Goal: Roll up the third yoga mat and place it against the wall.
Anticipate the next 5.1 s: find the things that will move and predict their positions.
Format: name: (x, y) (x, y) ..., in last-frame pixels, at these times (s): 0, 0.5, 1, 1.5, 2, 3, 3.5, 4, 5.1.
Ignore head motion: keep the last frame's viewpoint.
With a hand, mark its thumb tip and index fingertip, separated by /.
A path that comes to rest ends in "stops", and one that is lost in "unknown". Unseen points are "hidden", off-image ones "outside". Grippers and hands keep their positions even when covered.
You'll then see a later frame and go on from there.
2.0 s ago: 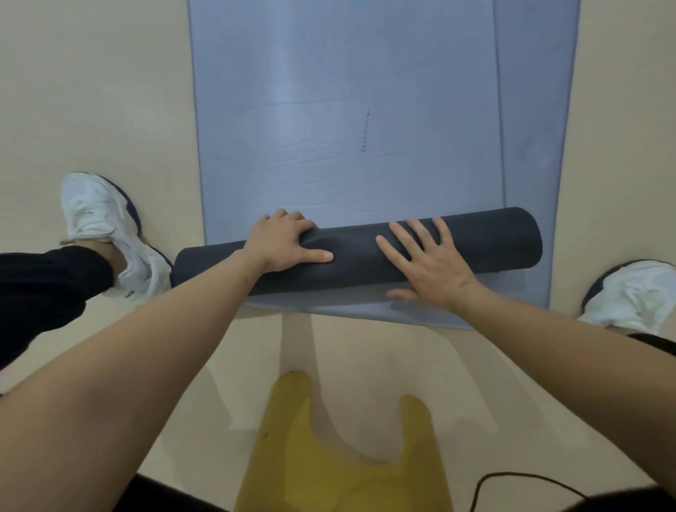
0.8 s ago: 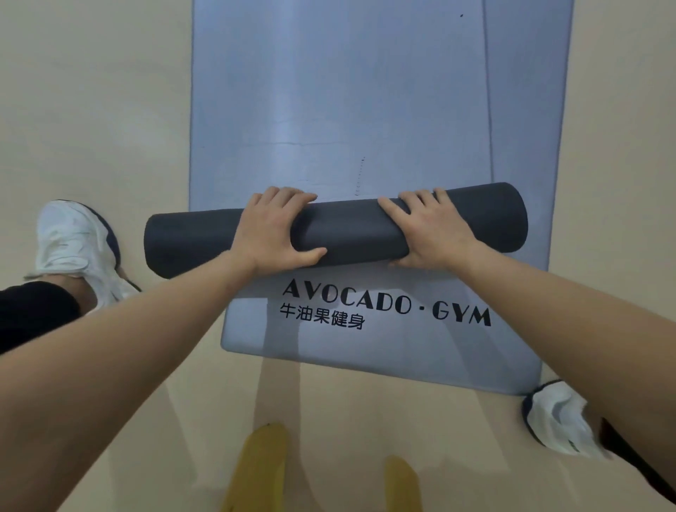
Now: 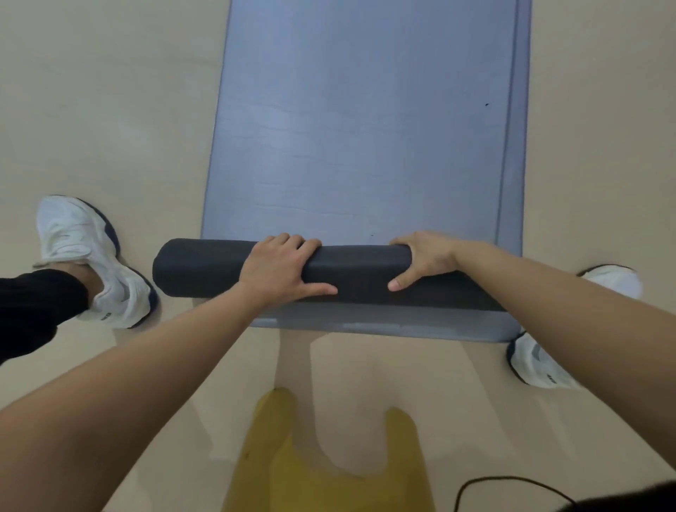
blue-grey yoga mat with black underside: (354, 227) (355, 203) (362, 168) (371, 145) (367, 162) (362, 208) (364, 186) (370, 159) (361, 245)
left hand: (337, 285)/(314, 243) (338, 213)/(321, 194) (345, 254)/(329, 184) (348, 205)/(339, 145) (349, 239)/(339, 217) (359, 277)/(341, 228) (350, 202)/(336, 183) (341, 248)/(338, 170) (331, 305)/(331, 254)
right hand: (386, 289)/(388, 257) (379, 284)/(396, 216) (379, 221)/(389, 171) (379, 212)/(405, 141) (387, 240)/(403, 207) (385, 256)/(401, 226) (382, 256)/(395, 197) (386, 197)/(409, 151) (392, 301)/(385, 246)

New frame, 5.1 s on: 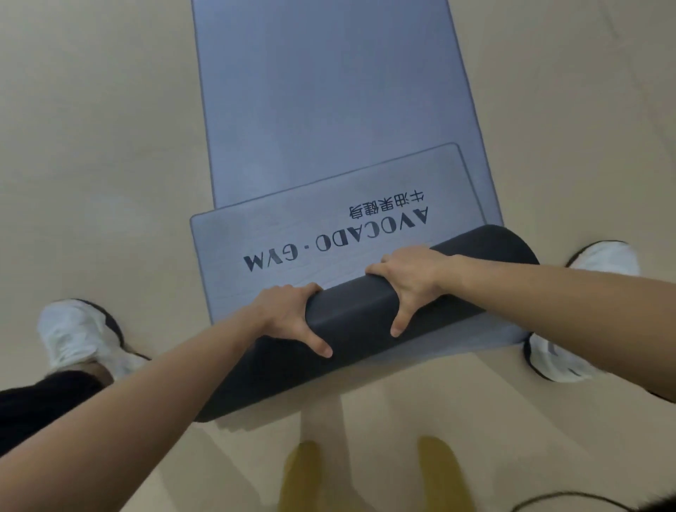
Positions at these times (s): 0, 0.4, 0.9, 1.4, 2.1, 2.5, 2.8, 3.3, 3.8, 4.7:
blue-grey yoga mat with black underside: (349, 285) (349, 325) (348, 314) (332, 281) (327, 246) (322, 224) (314, 216) (301, 199) (272, 196) (214, 220)
left hand: (331, 353)/(323, 299) (343, 385)/(330, 319) (364, 358)/(327, 299) (323, 294)/(296, 257) (317, 271)/(287, 219) (348, 268)/(316, 202) (344, 259)/(306, 183) (321, 219)/(303, 164) (329, 221)/(297, 146) (365, 264)/(296, 191)
right hand: (390, 335)/(373, 279) (395, 360)/(372, 310) (375, 321)/(372, 269) (363, 304)/(350, 245) (388, 249)/(385, 199) (367, 198)/(370, 152) (439, 161)/(470, 117) (420, 143)/(440, 135) (405, 182)/(439, 121) (378, 208)/(371, 165)

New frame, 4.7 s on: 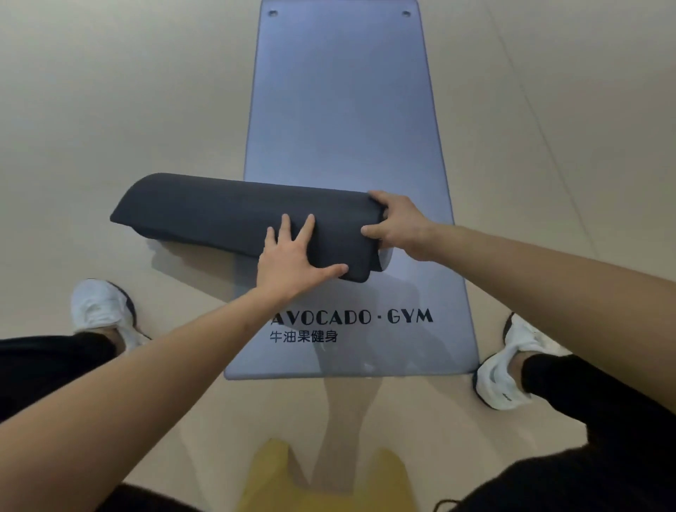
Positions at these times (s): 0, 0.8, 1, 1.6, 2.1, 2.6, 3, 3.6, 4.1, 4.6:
blue-grey yoga mat with black underside: (254, 220) (156, 301) (164, 301) (68, 239) (18, 47) outside hidden hidden hidden hidden
left hand: (349, 265)/(310, 212) (219, 340)/(206, 290) (204, 318)/(190, 274) outside outside outside unknown
right hand: (363, 230)/(362, 204) (250, 261)/(235, 281) (267, 283)/(276, 273) (138, 228)/(158, 148) (72, 42)/outside outside unknown

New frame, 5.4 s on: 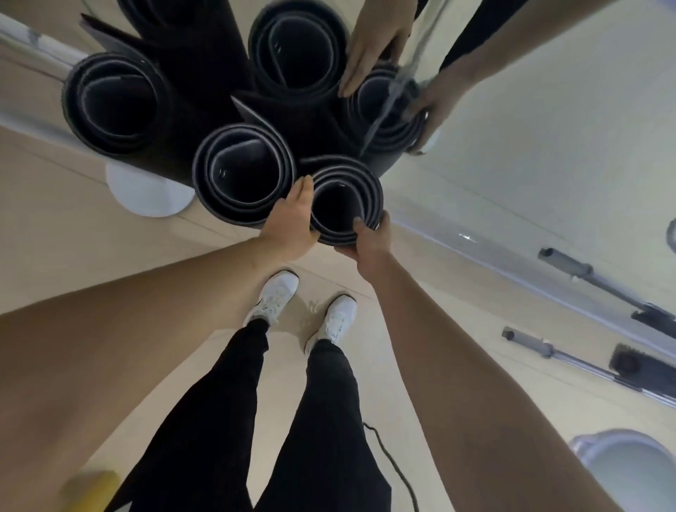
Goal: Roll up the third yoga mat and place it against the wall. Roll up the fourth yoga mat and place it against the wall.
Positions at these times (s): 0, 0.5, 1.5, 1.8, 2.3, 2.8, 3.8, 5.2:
blue-grey yoga mat with black underside: (340, 198) (336, 204) (325, 237) (325, 237) hidden hidden hidden hidden
left hand: (317, 229)/(307, 177) (305, 247)/(297, 199) outside outside outside outside outside outside
right hand: (355, 222)/(364, 211) (362, 229)/(374, 223) outside outside outside outside outside outside

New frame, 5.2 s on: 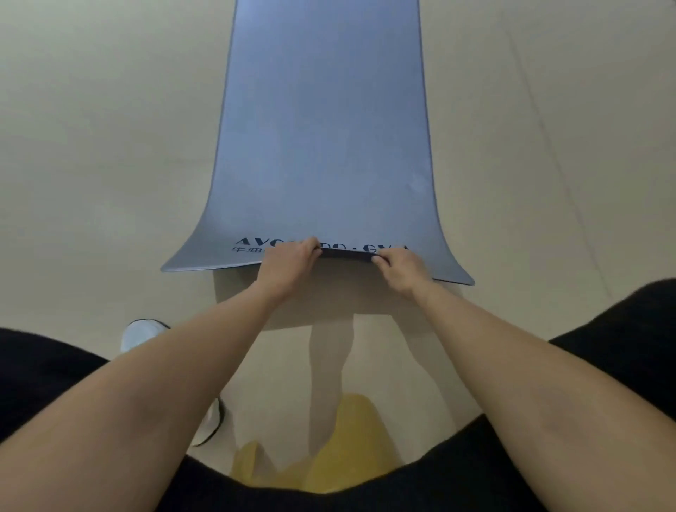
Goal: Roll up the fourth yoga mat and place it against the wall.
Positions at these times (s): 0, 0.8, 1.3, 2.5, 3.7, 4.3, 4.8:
blue-grey yoga mat with metal eyelets: (325, 143) (328, 129) (329, 163) (331, 214) (329, 250) (330, 237) (330, 227)
left hand: (319, 245)/(311, 246) (265, 188)/(237, 214) (280, 209)/(267, 229) (314, 297)/(305, 262) (320, 298)/(303, 258) (322, 263)/(313, 237) (323, 273)/(318, 234)
right hand: (373, 256)/(377, 269) (384, 182)/(404, 203) (338, 284)/(345, 207) (329, 298)/(348, 267) (341, 267)/(365, 259) (348, 286)/(367, 248) (345, 242)/(362, 226)

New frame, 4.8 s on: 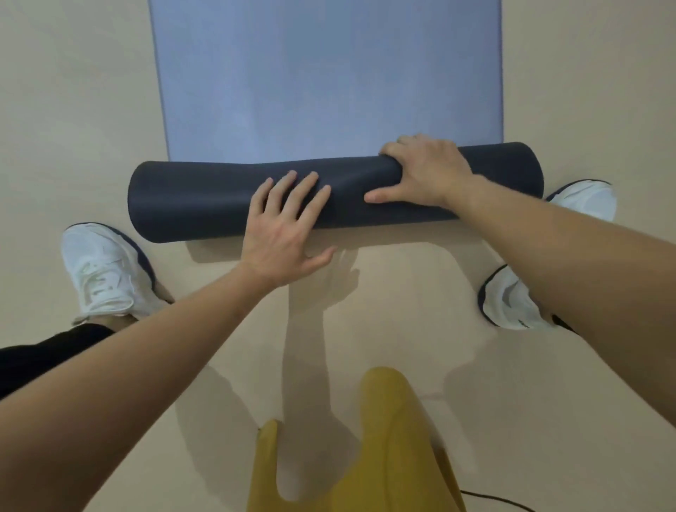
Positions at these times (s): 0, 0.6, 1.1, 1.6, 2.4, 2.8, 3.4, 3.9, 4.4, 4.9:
blue-grey yoga mat with metal eyelets: (336, 153) (331, 116) (326, 79) (326, 187) (329, 196) (331, 156) (331, 91) (329, 66) (319, 68) (320, 183)
left hand: (334, 244)/(321, 185) (331, 197)/(317, 117) (337, 160)/(317, 107) (331, 289)/(308, 248) (316, 303)/(308, 233) (315, 244)/(313, 190) (317, 237)/(306, 156) (321, 192)/(312, 94) (334, 200)/(318, 123) (341, 302)/(323, 246)
right hand: (362, 196)/(385, 161) (359, 186)/(385, 119) (358, 154)/(385, 107) (358, 282)/(384, 245) (356, 241)/(374, 210) (359, 268)/(373, 202) (350, 170)/(362, 118) (364, 195)/(386, 111) (376, 197)/(391, 135) (390, 290)/(393, 245)

